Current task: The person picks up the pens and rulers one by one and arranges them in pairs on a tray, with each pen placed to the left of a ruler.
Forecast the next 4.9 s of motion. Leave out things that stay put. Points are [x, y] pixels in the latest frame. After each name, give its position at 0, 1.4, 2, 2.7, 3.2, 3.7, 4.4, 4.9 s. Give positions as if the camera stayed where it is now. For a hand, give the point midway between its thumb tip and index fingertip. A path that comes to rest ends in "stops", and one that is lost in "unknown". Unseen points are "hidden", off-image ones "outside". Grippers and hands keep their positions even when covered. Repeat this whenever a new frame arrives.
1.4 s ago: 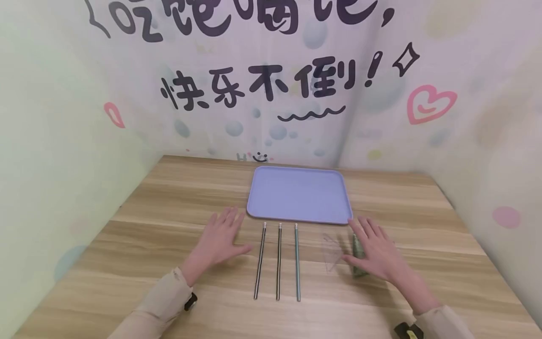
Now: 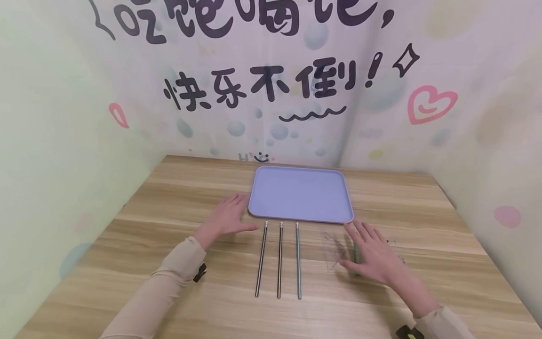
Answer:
right hand: [342, 242] [336, 251] [334, 253] [333, 250] [333, 252] [332, 253] [317, 251] [305, 249]

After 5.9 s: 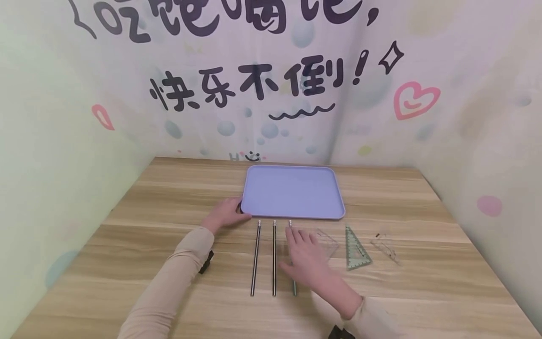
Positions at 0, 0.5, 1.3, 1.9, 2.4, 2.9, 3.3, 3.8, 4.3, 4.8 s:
dark blue pencil: [256, 258] [256, 258] [256, 258] [256, 257] [257, 257] [258, 256] [258, 256] [257, 255] [257, 255] [264, 243]
right hand: [282, 244] [269, 254] [256, 271] [252, 275] [252, 273] [253, 272] [259, 269] [257, 271] [257, 270] [265, 258]

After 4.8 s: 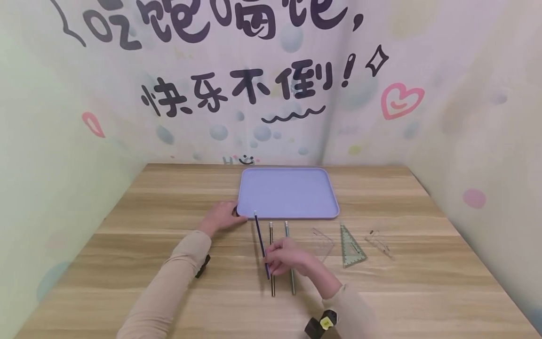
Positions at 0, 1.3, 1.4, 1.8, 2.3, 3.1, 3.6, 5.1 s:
dark blue pencil: [262, 245] [259, 217] [260, 215] [262, 210] [260, 207] [254, 202] [254, 200] [251, 193]
right hand: [263, 259] [260, 231] [262, 229] [262, 223] [262, 219] [254, 214] [253, 212] [250, 203]

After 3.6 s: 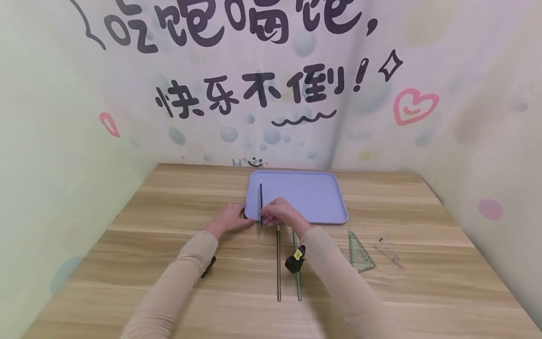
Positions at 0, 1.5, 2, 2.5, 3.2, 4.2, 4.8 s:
right hand: [261, 215] [258, 206] stops

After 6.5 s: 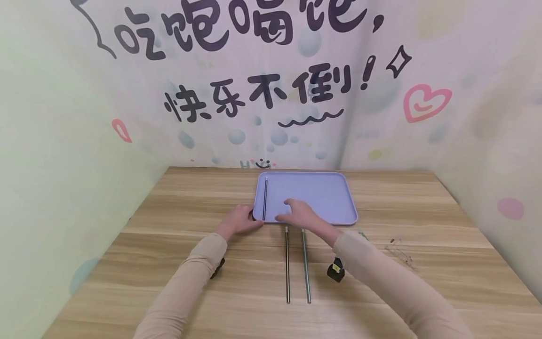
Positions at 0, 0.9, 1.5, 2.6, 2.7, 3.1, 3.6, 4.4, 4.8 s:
right hand: [279, 209] [286, 216] [293, 221] [322, 235] [326, 237] [332, 243] [336, 254] [335, 250] [335, 246]

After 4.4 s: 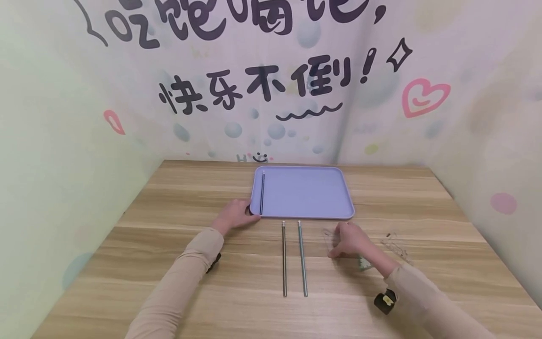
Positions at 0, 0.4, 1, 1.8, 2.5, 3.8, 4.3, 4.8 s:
clear triangle ruler: [334, 245] [334, 245] [335, 247] [331, 239] [318, 227] [302, 210] [298, 206] [293, 205]
right hand: [332, 244] [332, 240] [335, 240] [332, 232] [321, 222] [310, 209] [306, 205] [301, 202]

